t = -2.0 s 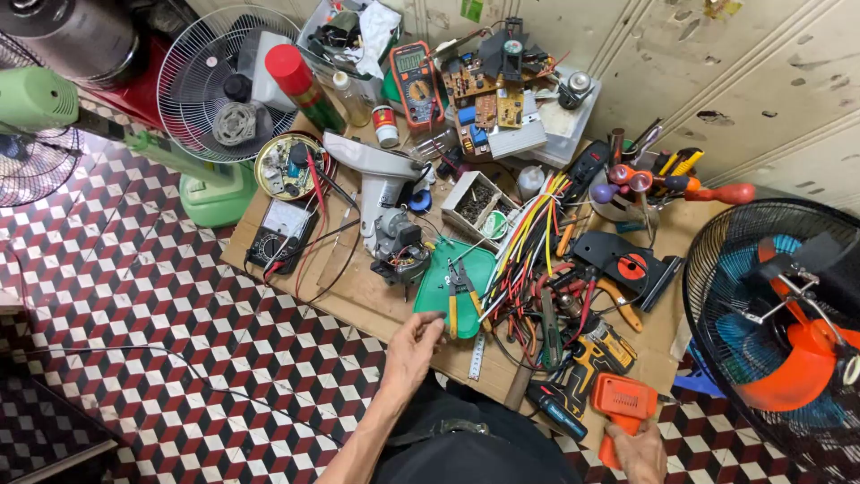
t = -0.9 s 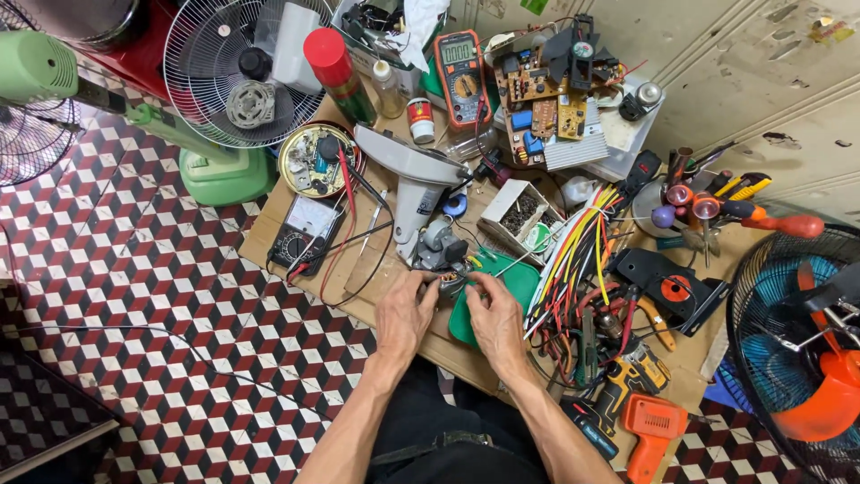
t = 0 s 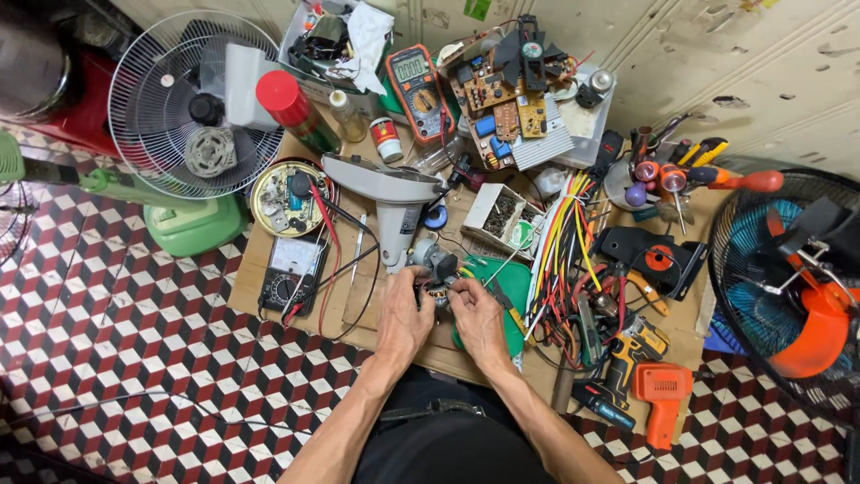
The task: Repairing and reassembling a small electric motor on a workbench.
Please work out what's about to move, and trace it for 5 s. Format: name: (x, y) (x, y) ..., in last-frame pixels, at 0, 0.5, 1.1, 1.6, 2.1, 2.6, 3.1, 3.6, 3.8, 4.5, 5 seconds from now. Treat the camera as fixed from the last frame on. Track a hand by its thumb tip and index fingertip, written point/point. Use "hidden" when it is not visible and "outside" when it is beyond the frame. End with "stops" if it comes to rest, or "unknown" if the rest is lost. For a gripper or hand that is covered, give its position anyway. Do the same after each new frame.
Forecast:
green utility knife: (586, 329) (586, 329) (593, 327) (629, 356) (535, 333) (489, 325) (489, 314) stops
small grey fan motor: (434, 268) (449, 280) (447, 281) (443, 282) (439, 282) stops
left hand: (426, 292)/(420, 273) (441, 301)/(450, 286) (450, 317)/(450, 288) (472, 326)/(465, 310) (471, 304)/(467, 301) (462, 316)/(460, 309) stops
right hand: (451, 292)/(452, 292) (493, 340)/(490, 339) (590, 341)/(609, 329) (614, 356)/(636, 352) (529, 335)/(522, 310) (482, 333)/(467, 303) (485, 322)/(469, 299) (480, 323)/(465, 302) (482, 322)/(467, 301) (481, 324)/(463, 298) (479, 321)/(458, 300)

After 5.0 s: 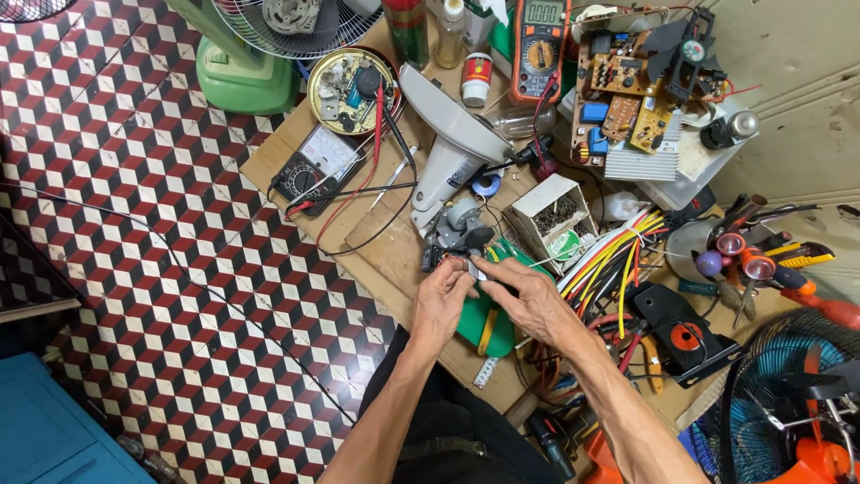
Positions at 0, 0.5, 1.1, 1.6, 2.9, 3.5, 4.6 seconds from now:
green utility knife: (497, 284) (506, 281) (503, 284) (501, 283) (497, 285) (513, 305) (497, 285)

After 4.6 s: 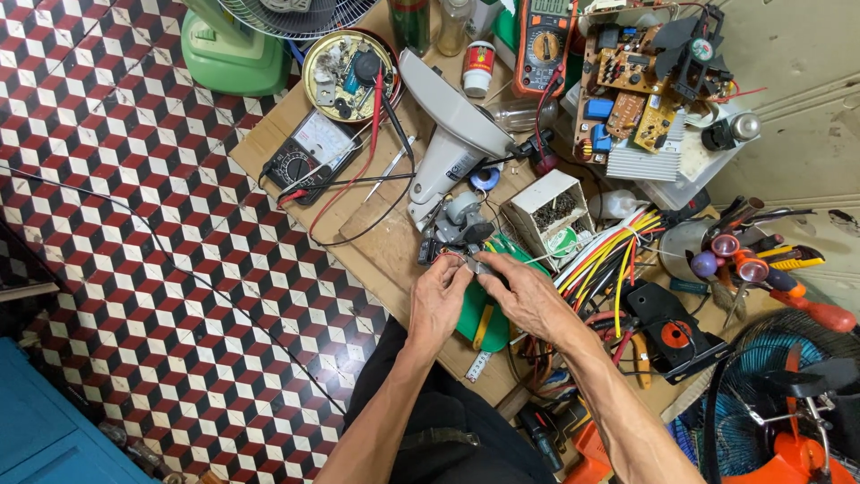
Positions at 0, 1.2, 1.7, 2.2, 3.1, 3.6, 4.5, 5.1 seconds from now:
green utility knife: (497, 280) (512, 303) (499, 278) (501, 278) (500, 278) (520, 302) (503, 281) (500, 280)

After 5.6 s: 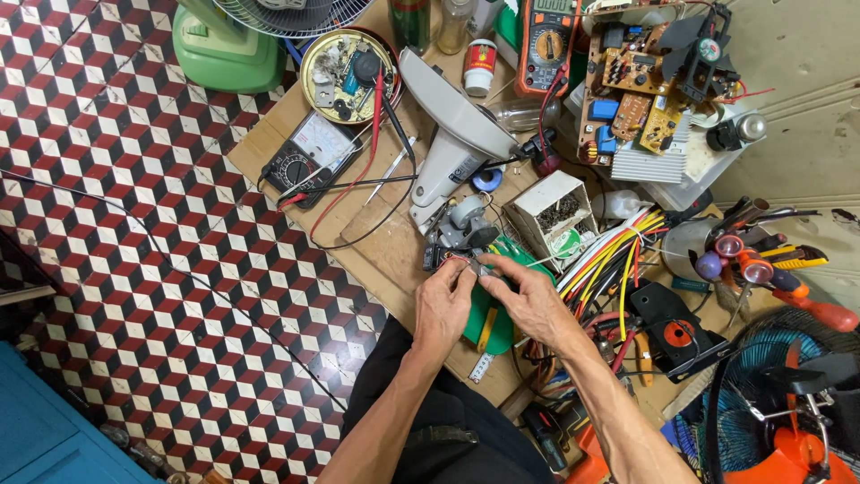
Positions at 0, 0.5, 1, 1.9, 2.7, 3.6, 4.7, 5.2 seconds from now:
green utility knife: (501, 280) (498, 277) (499, 276) (498, 277) (510, 309) (511, 307) (499, 274) (506, 271)
right hand: (483, 281)/(481, 258) (482, 278)/(479, 261) (482, 279)/(477, 260) (480, 275)/(476, 258) (495, 265)/(480, 256) (496, 262)/(485, 253) (485, 273)/(494, 262) (488, 269)/(495, 266)

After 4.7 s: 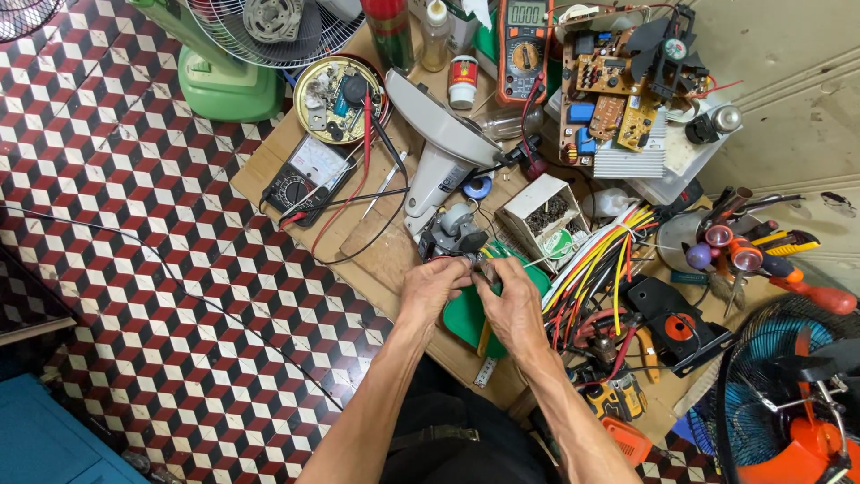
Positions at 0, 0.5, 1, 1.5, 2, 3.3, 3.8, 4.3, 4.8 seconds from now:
green utility knife: (490, 277) (497, 274) (496, 276) (499, 272) (500, 272) (488, 263) (500, 259) (472, 260) (500, 255)
right hand: (476, 277)/(485, 266) (479, 273)/(486, 270) (479, 274)/(487, 273) (480, 272)/(482, 271) (482, 271)/(486, 272) (484, 267)/(489, 268) (480, 264)/(479, 267) (479, 270)/(483, 263) (480, 260)/(481, 268)

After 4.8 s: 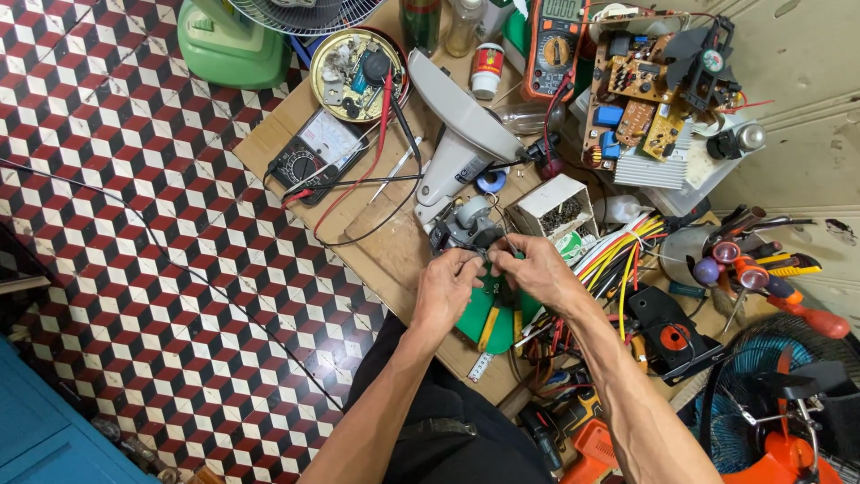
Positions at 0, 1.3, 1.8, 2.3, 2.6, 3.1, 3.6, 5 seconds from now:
green utility knife: (512, 251) (510, 255) (511, 255) (511, 254) (509, 253) (499, 254) (495, 256) (504, 289)
right hand: (492, 255)/(491, 264) (490, 261)/(493, 269) (491, 256)/(493, 269) (490, 258)/(489, 266) (490, 257)/(491, 262) (487, 258)/(490, 260) (492, 265)/(496, 259) (496, 283)/(490, 260)

